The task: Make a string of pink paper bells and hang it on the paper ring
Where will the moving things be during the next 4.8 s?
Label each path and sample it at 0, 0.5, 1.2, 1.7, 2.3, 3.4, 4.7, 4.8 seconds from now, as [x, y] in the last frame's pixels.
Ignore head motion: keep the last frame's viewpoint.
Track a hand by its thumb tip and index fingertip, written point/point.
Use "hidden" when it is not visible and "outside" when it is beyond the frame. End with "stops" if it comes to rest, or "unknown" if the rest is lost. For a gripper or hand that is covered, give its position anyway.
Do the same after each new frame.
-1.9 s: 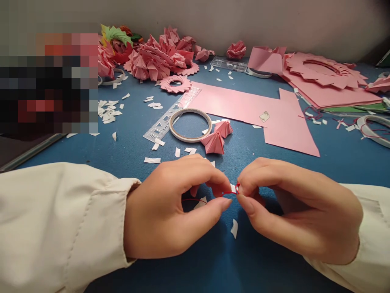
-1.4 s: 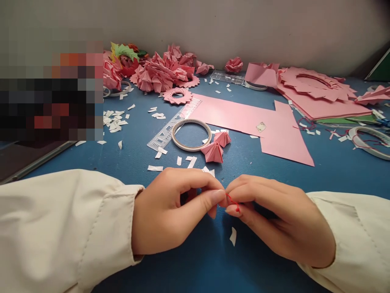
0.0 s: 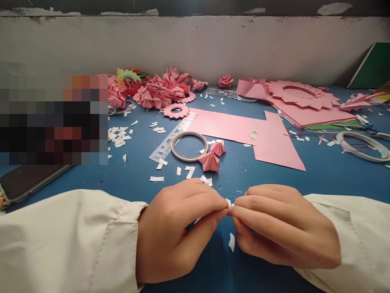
left hand: [219, 208]/[232, 217] [223, 216]/[231, 245] [224, 211]/[227, 238] [222, 206]/[231, 230] [216, 194]/[227, 209] [216, 208]/[224, 216] [220, 213]/[222, 231] [223, 214]/[222, 233]
right hand: [235, 217]/[236, 226] [236, 209]/[234, 218] [239, 212]/[226, 216] [237, 212]/[229, 216] [242, 201]/[242, 212] [229, 219]/[237, 220] [225, 205]/[231, 216] [225, 205]/[230, 215]

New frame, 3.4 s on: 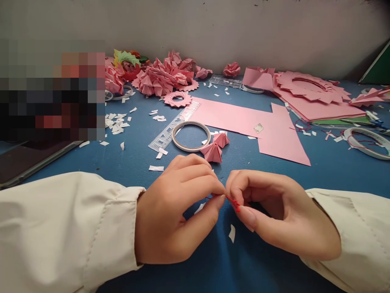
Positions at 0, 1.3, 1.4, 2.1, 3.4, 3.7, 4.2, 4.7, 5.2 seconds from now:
red string: [233, 203] [229, 199] [229, 199] [230, 194] [230, 197] [229, 196] [226, 195] [227, 198] [230, 200]
left hand: [218, 197]/[226, 207] [222, 203]/[223, 222] [224, 204]/[223, 223] [224, 196]/[222, 221] [226, 195]/[227, 217] [226, 194]/[224, 218] [218, 188]/[217, 213] [221, 190]/[221, 205] [222, 198]/[223, 212]
right hand: [231, 210]/[240, 211] [228, 195]/[233, 207] [228, 195]/[232, 206] [236, 195]/[221, 190] [242, 201]/[225, 199] [235, 197]/[233, 202] [232, 201]/[233, 207] [235, 199]/[234, 205] [234, 199]/[234, 206]

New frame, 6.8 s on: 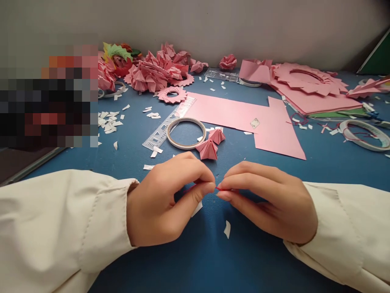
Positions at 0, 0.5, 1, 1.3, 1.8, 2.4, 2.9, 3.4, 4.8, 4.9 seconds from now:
red string: [217, 188] [209, 187] [213, 187] [224, 155] [267, 111] [251, 64] hidden [229, 86] [200, 153] [199, 156]
pink paper bell: [208, 150] [208, 150] [208, 150] [208, 150] [204, 146] [198, 146] stops
left hand: [204, 183]/[210, 196] [199, 197]/[201, 208] [199, 177]/[173, 194] [203, 152]/[206, 135] [204, 123]/[210, 134] [190, 122]/[206, 147] [191, 125]/[205, 150] [196, 122]/[204, 150] [196, 117]/[204, 150] [196, 117]/[204, 151]
right hand: [222, 193]/[220, 191] [216, 180]/[215, 180] [223, 177]/[232, 197] [232, 155]/[230, 163] unknown

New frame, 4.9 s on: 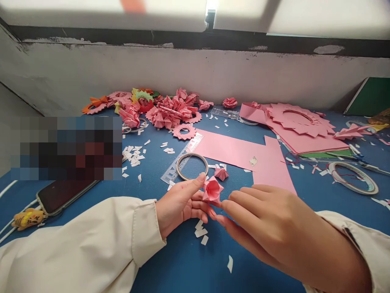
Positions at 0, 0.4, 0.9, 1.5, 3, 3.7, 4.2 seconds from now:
pink paper bell: [213, 190] [213, 192] [213, 195] [215, 195] [216, 195] [213, 200] [211, 202]
left hand: [212, 172]/[216, 193] [211, 173]/[219, 193] [211, 174]/[220, 197] [212, 179]/[225, 194] [215, 186]/[211, 206] [196, 195]/[210, 189] [194, 181]/[200, 172]
right hand: [225, 212]/[235, 226] [238, 205]/[242, 211] [215, 187]/[213, 194] [222, 167]/[221, 169] [218, 210]/[218, 205] [215, 219]/[218, 211] [220, 241]/[217, 231]

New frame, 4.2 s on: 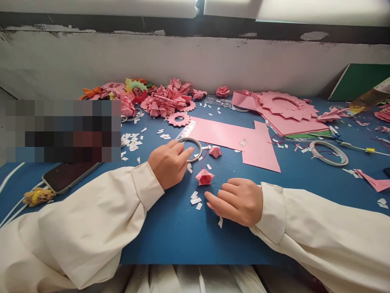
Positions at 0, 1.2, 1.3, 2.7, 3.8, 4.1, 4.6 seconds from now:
thin roll of double-sided tape: [188, 150] [193, 154] [190, 152] [162, 139] stops
small piece of double-sided tape: hidden hidden hidden [200, 174] [193, 162] [191, 161] [192, 168]
left hand: [187, 160]/[193, 153] [196, 161]/[199, 168] [195, 163]/[199, 171] [165, 140]/[162, 141] [198, 165]/[198, 191] [195, 161]/[202, 183] [189, 171]/[193, 189]
right hand: [210, 204]/[208, 197] [203, 162]/[197, 157] [206, 165]/[200, 162] [212, 187]/[205, 177] [214, 204]/[201, 169] [213, 190]/[192, 168] [213, 192]/[192, 172]

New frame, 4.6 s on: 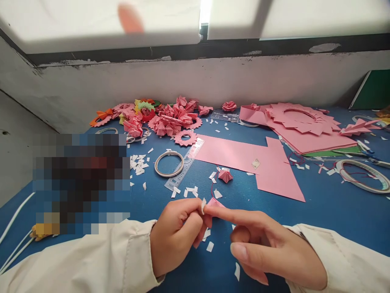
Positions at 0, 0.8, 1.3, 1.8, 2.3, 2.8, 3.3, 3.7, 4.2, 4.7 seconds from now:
small piece of double-sided tape: [204, 205] [205, 202] [205, 205] [203, 209] [206, 207] [203, 206] [213, 212] [211, 211] [208, 221] [206, 221]
left hand: [200, 210]/[206, 231] [186, 185]/[183, 206] [208, 208]/[208, 230] [205, 210]/[210, 229] [207, 209]/[209, 225] [202, 209]/[199, 230] [191, 201]/[183, 218] [147, 166]/[145, 178] [210, 219]/[199, 235] [205, 213]/[201, 234]
right hand: [230, 247]/[204, 208] [230, 240]/[210, 205] [231, 245]/[210, 212] [234, 228]/[201, 210] [235, 228]/[203, 203] [233, 231]/[203, 205] [234, 220]/[212, 213] [233, 221]/[211, 211] [228, 247]/[208, 220] [230, 245]/[206, 223]

